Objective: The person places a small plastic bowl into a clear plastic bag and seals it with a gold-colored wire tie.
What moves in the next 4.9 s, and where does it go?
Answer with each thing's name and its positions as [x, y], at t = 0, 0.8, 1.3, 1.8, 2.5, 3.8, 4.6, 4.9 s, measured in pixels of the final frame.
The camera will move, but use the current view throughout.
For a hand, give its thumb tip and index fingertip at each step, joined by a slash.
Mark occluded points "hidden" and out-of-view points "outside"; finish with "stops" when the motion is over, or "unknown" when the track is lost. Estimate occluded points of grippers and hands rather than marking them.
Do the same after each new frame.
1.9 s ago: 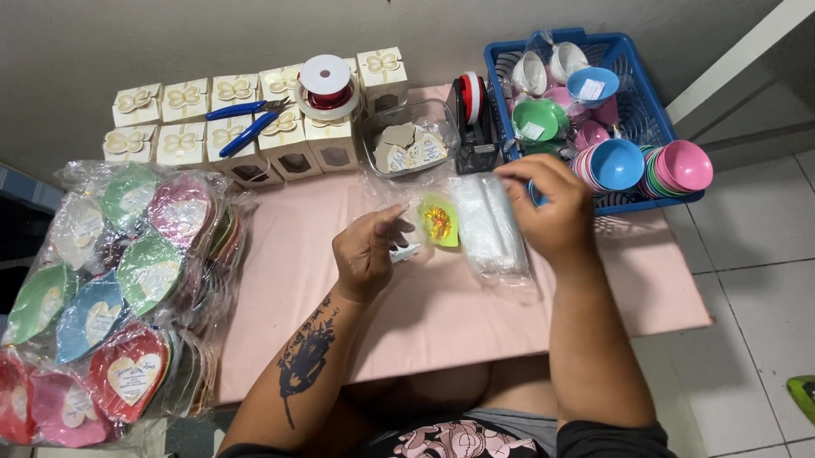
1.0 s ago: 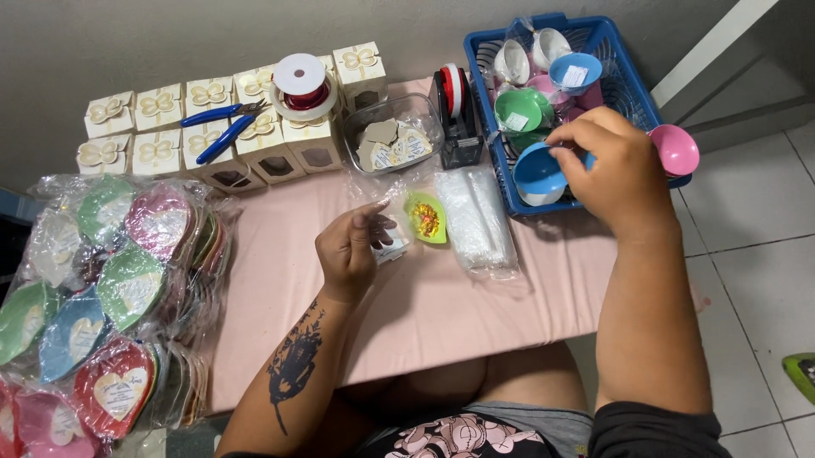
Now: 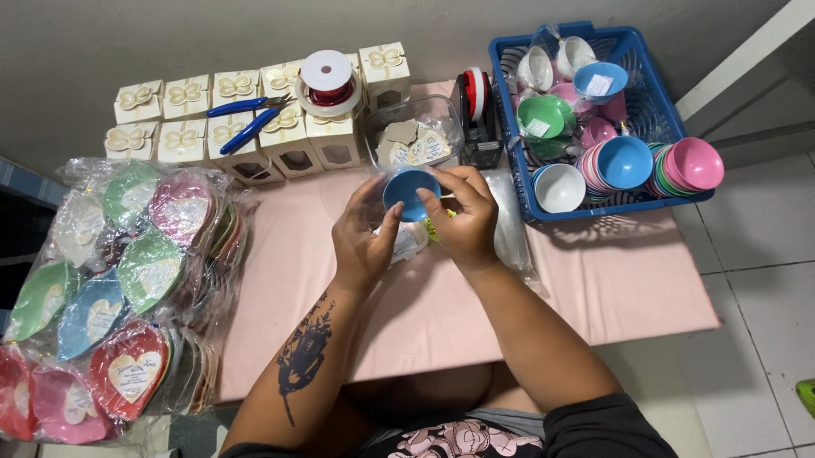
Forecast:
small blue plastic bowl: [411, 193] [414, 189] [399, 195] [401, 197] [342, 182] [349, 181] [370, 188] [371, 190]
small clear plastic bag: [397, 195] [401, 192] [404, 191] [411, 191] [360, 172] [375, 170] [394, 184] [392, 185]
left hand: [397, 204]/[379, 174] [392, 195]/[390, 170] [391, 195]/[382, 170] [395, 197]/[385, 167] [342, 178]/[325, 172] [336, 173]/[328, 166] [358, 180]/[356, 174] [364, 183]/[357, 174]
right hand: [424, 187]/[430, 167] [443, 173]/[441, 168] [428, 185]/[448, 171] [427, 186]/[445, 176] [410, 202]/[412, 195] [439, 176]/[438, 169] [444, 172]/[444, 161] [436, 178]/[439, 168]

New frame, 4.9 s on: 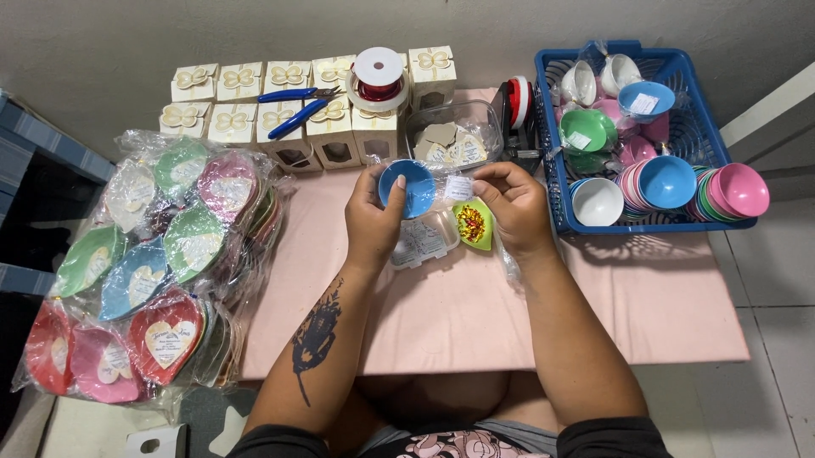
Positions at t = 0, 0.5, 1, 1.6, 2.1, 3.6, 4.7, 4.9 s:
small blue plastic bowl: [406, 187] [404, 188] [403, 189] [425, 191] [429, 204] [428, 211] [417, 208] [420, 211]
small clear plastic bag: [427, 184] [425, 185] [423, 187] [431, 188] [434, 204] [435, 196] [425, 196] [432, 196]
small white paper label: [458, 188] [456, 194] [442, 193] [427, 199] [425, 209] hidden hidden hidden
left hand: [400, 180]/[393, 170] [394, 178]/[391, 171] [396, 180]/[390, 171] [402, 182]/[410, 174] [457, 223]/[434, 166] [423, 197]/[437, 181] [409, 204]/[424, 176] [440, 222]/[432, 177]
right hand: [472, 182]/[475, 172] [469, 189]/[468, 178] [476, 186]/[464, 179] [467, 190]/[463, 179] [451, 193]/[448, 188] [441, 218]/[436, 180] [438, 218]/[425, 195] [443, 213]/[435, 195]

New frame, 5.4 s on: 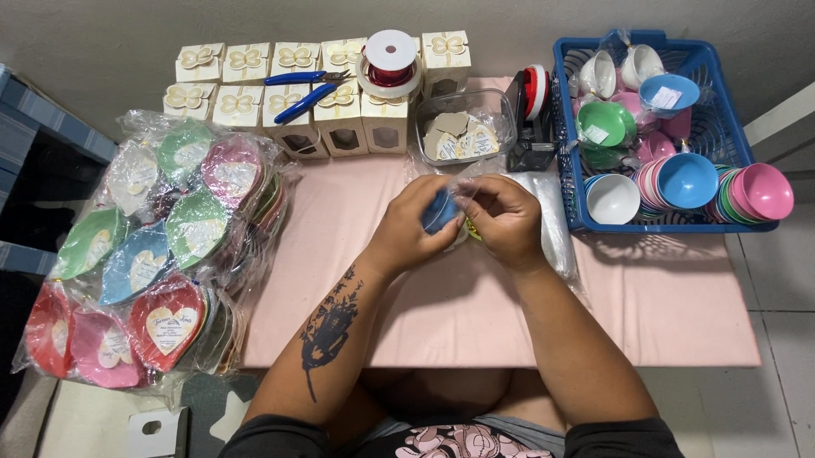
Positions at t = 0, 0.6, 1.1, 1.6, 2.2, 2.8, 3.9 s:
left hand: [464, 222]/[457, 179] [447, 211]/[446, 174] [453, 216]/[458, 183] [443, 208]/[456, 180] [437, 202]/[450, 164] [448, 204]/[456, 184] [451, 208]/[459, 178]
right hand: [461, 199]/[466, 183] [457, 205]/[466, 172] [466, 190]/[472, 188] [465, 196]/[476, 195] [450, 197]/[464, 174] [456, 192]/[458, 190] [466, 201]/[461, 165]

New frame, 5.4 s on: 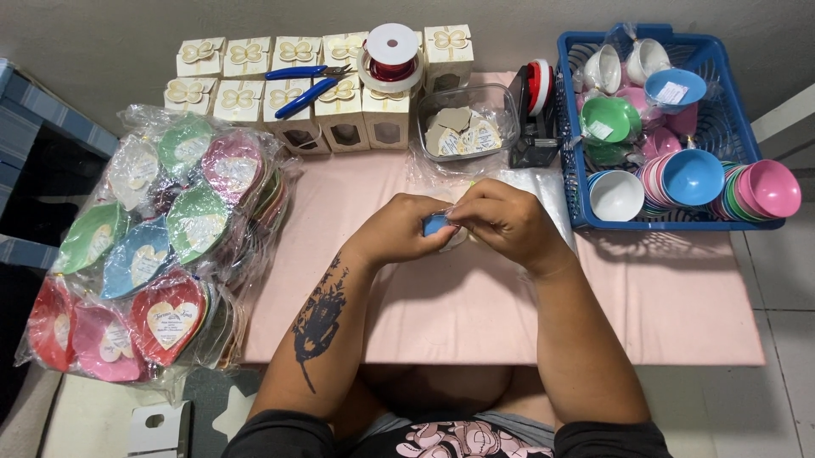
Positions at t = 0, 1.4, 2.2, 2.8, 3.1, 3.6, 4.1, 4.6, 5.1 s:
small blue plastic bowl: [436, 225] [432, 208] [438, 209] [442, 176] [458, 160] [432, 198] stops
small clear plastic bag: [441, 221] [437, 207] [443, 207] [446, 177] [459, 161] [438, 198] stops
small white paper label: hidden hidden hidden [427, 189] [450, 168] [427, 197] hidden hidden hidden
left hand: [453, 234]/[457, 220] [450, 213]/[452, 190] [456, 212]/[461, 182] [447, 197]/[418, 140] [416, 179]/[397, 133] [451, 199]/[441, 175] [425, 178]/[444, 166] [455, 214]/[456, 167] [451, 202]/[448, 186]
right hand: [454, 218]/[449, 220] [454, 205]/[451, 203] [461, 196]/[458, 191] [479, 178]/[476, 176] [494, 167]/[490, 167] [462, 188]/[462, 185] [456, 200]/[454, 198] [462, 190]/[460, 187] [462, 189]/[458, 189]

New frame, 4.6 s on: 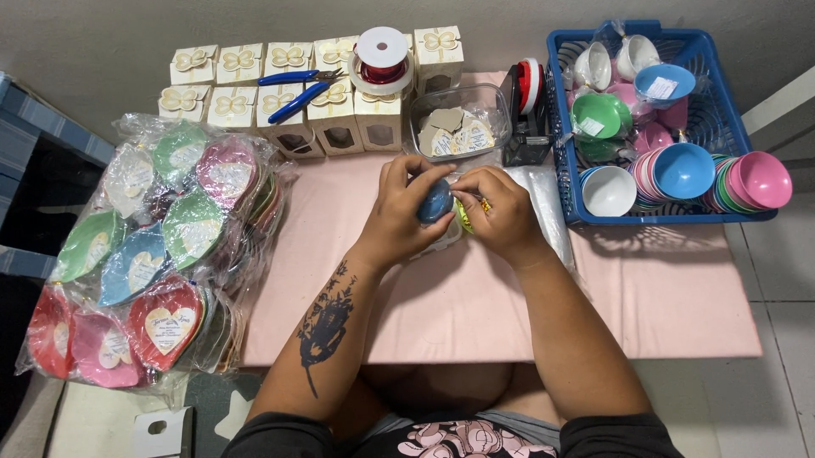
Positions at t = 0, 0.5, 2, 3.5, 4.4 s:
small blue plastic bowl: [434, 201] [433, 201] [435, 231] [417, 215] [421, 216]
small clear plastic bag: [438, 198] [437, 200] [437, 227] [426, 203] [430, 203]
left hand: [451, 214]/[450, 168] [446, 203]/[442, 186] [452, 224]/[454, 212] [432, 189]/[430, 195] [438, 193]/[434, 198]
right hand: [457, 190]/[455, 187] [456, 189]/[453, 189] [448, 201]/[443, 205] [472, 213]/[468, 208] [475, 213]/[474, 208]

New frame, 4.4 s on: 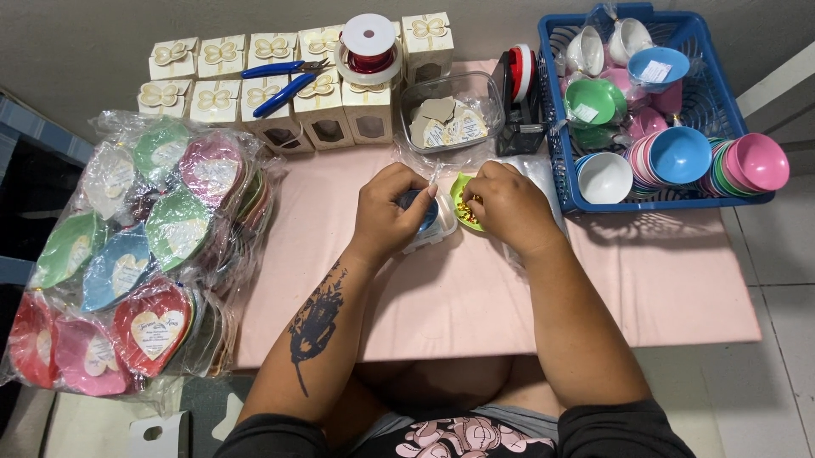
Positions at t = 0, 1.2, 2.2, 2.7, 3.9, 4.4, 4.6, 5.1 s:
right hand: [472, 205]/[472, 201] [466, 202]/[463, 199] [467, 196]/[471, 193] [458, 187]/[456, 177] [443, 194]/[437, 182] [442, 196]/[435, 182] [442, 199]/[438, 173] [442, 199]/[439, 173]

